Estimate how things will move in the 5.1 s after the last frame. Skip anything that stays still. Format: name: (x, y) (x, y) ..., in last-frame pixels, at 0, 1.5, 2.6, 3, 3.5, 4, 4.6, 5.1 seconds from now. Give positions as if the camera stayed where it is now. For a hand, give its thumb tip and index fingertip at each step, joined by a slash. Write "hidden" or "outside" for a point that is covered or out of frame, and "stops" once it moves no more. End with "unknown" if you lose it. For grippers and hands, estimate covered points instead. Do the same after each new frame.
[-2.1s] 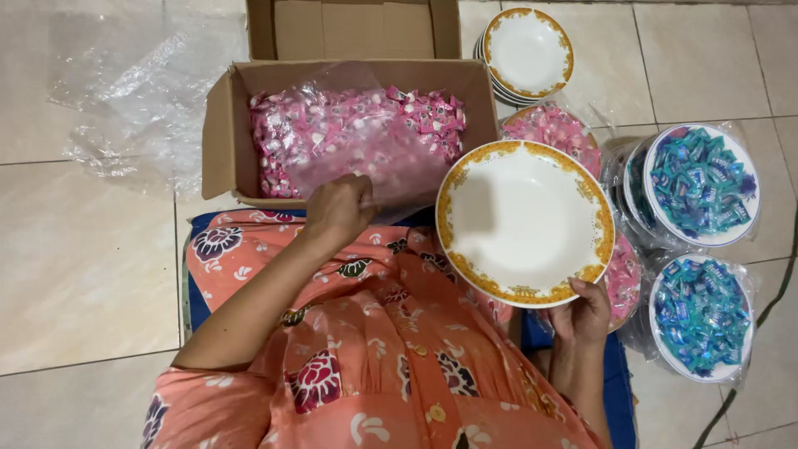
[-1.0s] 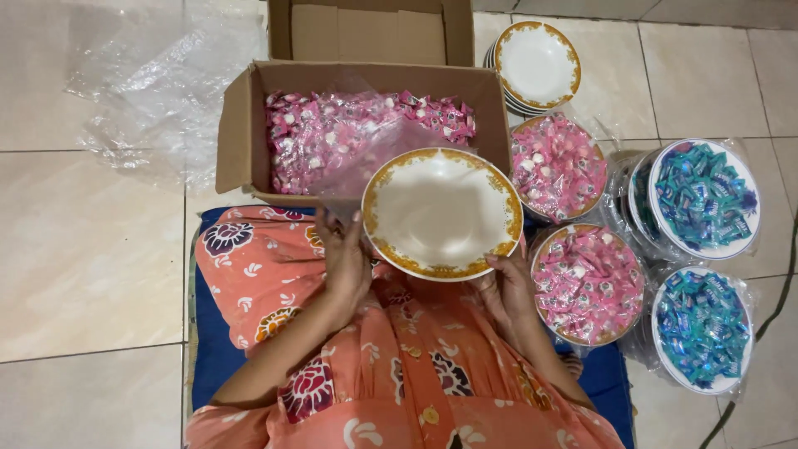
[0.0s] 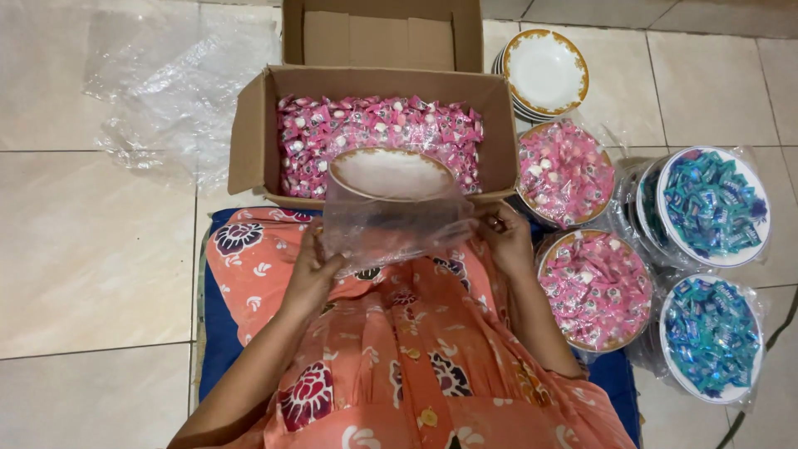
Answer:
clear plastic bag: (395, 218) (384, 212) (398, 202) (393, 189) (398, 190) (386, 185) (394, 179) (400, 180)
left hand: (346, 251)/(324, 217) (295, 225)/(300, 223) (334, 211)/(341, 206) (331, 201)/(335, 195) (357, 219)/(348, 193) (321, 170)/(320, 173) (328, 181)/(331, 174) (362, 196)/(358, 185)
right hand: (470, 220)/(475, 212) (437, 262)/(441, 235) (473, 204)/(471, 200) (457, 190)/(457, 179) (466, 180)/(465, 174) (439, 217)/(438, 196) (451, 170)/(455, 169) (463, 169)/(456, 171)

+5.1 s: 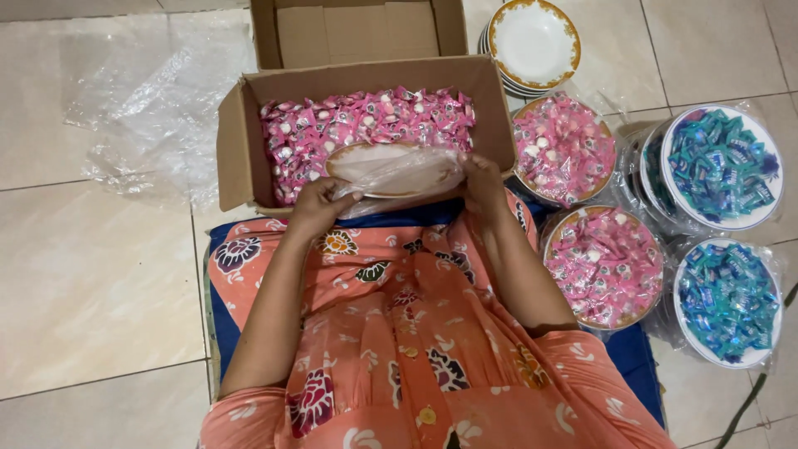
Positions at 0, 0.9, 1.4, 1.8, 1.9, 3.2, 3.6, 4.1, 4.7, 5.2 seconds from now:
white plate with gold patterned rim: (390, 171) (387, 168) (386, 143) (378, 151) stops
clear plastic bag: (397, 175) (388, 168) (389, 148) (382, 159) stops
handful of pink wrapped candies: hidden hidden hidden hidden hidden hidden (335, 161) (368, 162) stops
handful of pink wrapped candies: hidden hidden hidden hidden hidden hidden (468, 135) (418, 159) (389, 169) (389, 169)
left hand: (359, 195)/(354, 185) (362, 169)/(346, 151) (346, 143)/(335, 146) (355, 159)/(350, 157) (371, 174)/(368, 170) (295, 171)/(299, 163) (344, 171)/(350, 154) (345, 156)/(357, 144) (327, 210)/(325, 199) (306, 182)/(303, 181)
right hand: (460, 156)/(453, 158) (420, 166)/(429, 146) (440, 132)/(441, 132) (419, 144)/(413, 143) (409, 151)/(403, 164) (457, 144)/(450, 138) (460, 142)/(458, 130) (420, 167)/(411, 140) (440, 190)/(438, 184) (451, 162)/(444, 145)

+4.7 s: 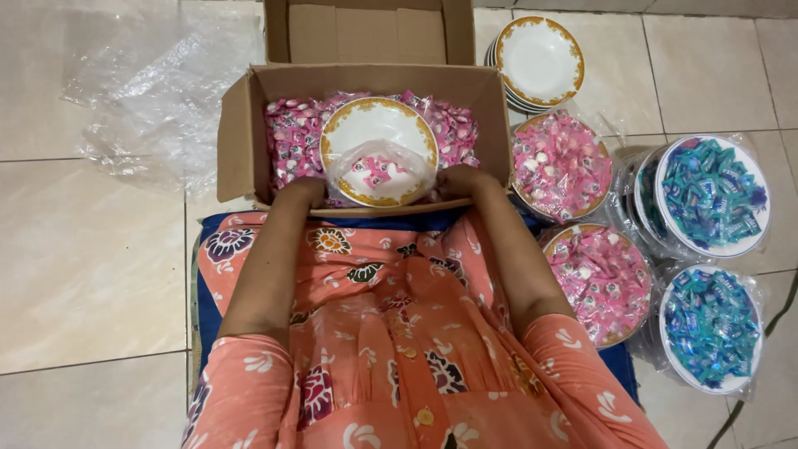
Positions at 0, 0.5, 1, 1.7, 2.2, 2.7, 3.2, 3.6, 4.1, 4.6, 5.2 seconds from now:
left hand: (323, 208)/(321, 197) (304, 179)/(301, 178) (292, 156)/(293, 149) (367, 176)/(376, 156) (320, 200)/(317, 179) (317, 202)/(313, 191) (307, 192)/(307, 184) (342, 187)/(356, 157) (367, 171)/(382, 167) (320, 204)/(316, 191) (298, 172)/(308, 162)
right hand: (437, 197)/(436, 191) (450, 170)/(444, 152) (442, 195)/(439, 184) (449, 186)/(446, 173) (420, 152)/(416, 136) (455, 190)/(450, 182) (456, 161)/(458, 134) (436, 160)/(433, 142) (424, 147)/(411, 139) (446, 202)/(438, 194) (458, 165)/(454, 154)

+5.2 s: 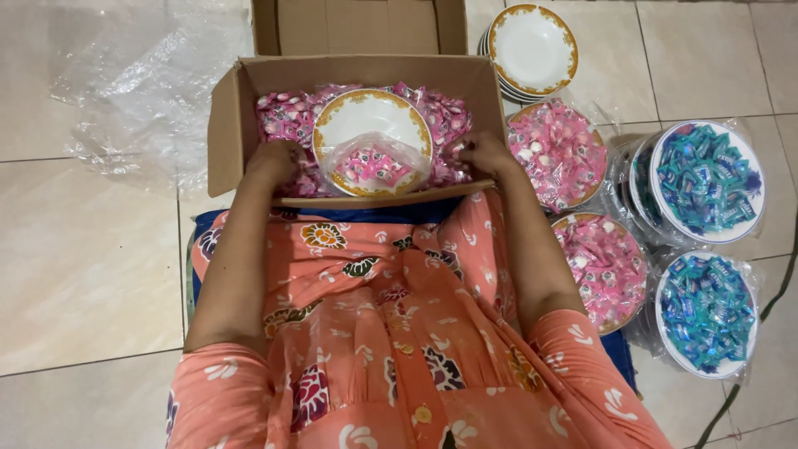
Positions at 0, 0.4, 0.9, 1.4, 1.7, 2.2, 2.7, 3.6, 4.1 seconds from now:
left hand: (292, 167)/(301, 157) (323, 157)/(333, 149) (363, 181)/(369, 165) (380, 188)/(369, 179) (373, 177)/(369, 184) (318, 195)/(312, 183) (297, 173)/(309, 167) (370, 177)/(374, 151) (323, 136)/(327, 130)
right hand: (453, 157)/(448, 146) (446, 188)/(438, 183) (437, 157)/(427, 141) (384, 186)/(378, 172) (387, 183)/(379, 177) (444, 192)/(438, 188) (452, 159)/(451, 141) (394, 173)/(388, 142) (431, 127)/(428, 115)

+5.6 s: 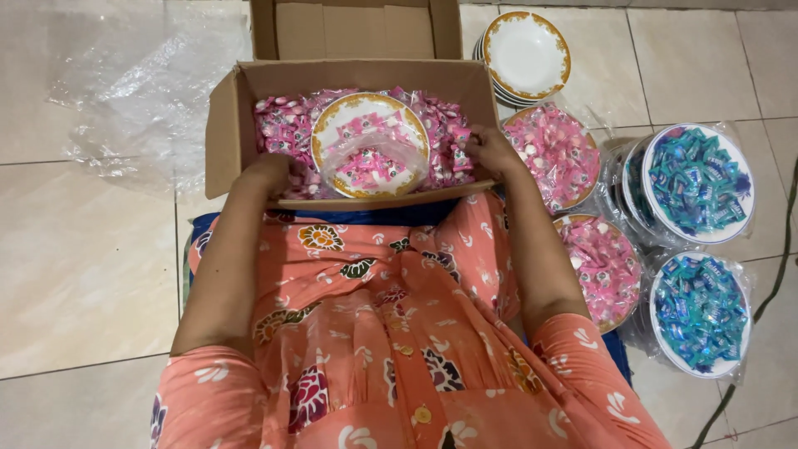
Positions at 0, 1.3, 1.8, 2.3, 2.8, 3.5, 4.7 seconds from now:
left hand: (294, 193)/(294, 181) (309, 199)/(306, 194) (309, 197)/(315, 183) (293, 177)/(301, 164) (373, 191)/(372, 164) (380, 190)/(367, 170) (308, 189)/(300, 184)
right hand: (458, 146)/(460, 142) (430, 164)/(430, 148) (442, 177)/(432, 175) (452, 162)/(442, 137) (400, 178)/(385, 149) (370, 195)/(370, 170) (446, 196)/(444, 188)

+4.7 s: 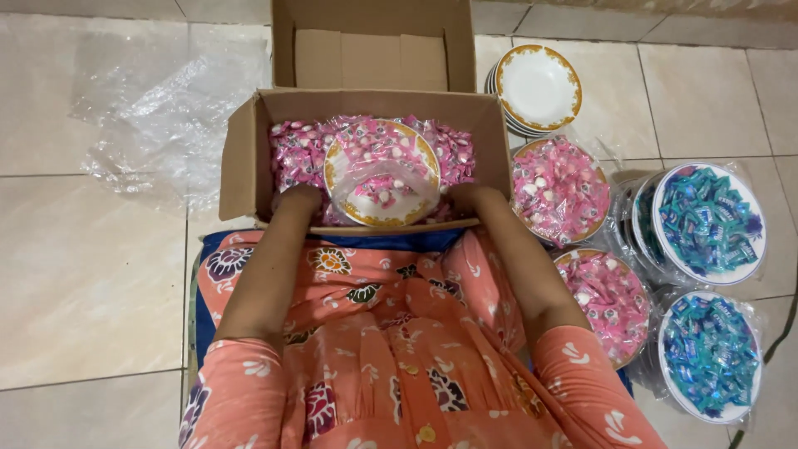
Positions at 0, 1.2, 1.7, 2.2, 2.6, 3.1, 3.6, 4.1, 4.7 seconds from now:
left hand: (318, 210)/(310, 203) (366, 199)/(371, 185) (365, 190)/(373, 183) (334, 227)/(332, 223) (319, 223)/(321, 214) (309, 208)/(305, 205) (300, 221)/(298, 214) (306, 210)/(299, 203) (379, 208)/(390, 200)
right hand: (455, 222)/(452, 212) (464, 183)/(464, 172) (400, 200)/(391, 185) (444, 222)/(438, 212) (448, 217)/(439, 208) (453, 187)/(449, 177) (423, 189)/(419, 178) (401, 194)/(389, 186) (450, 171)/(447, 165)

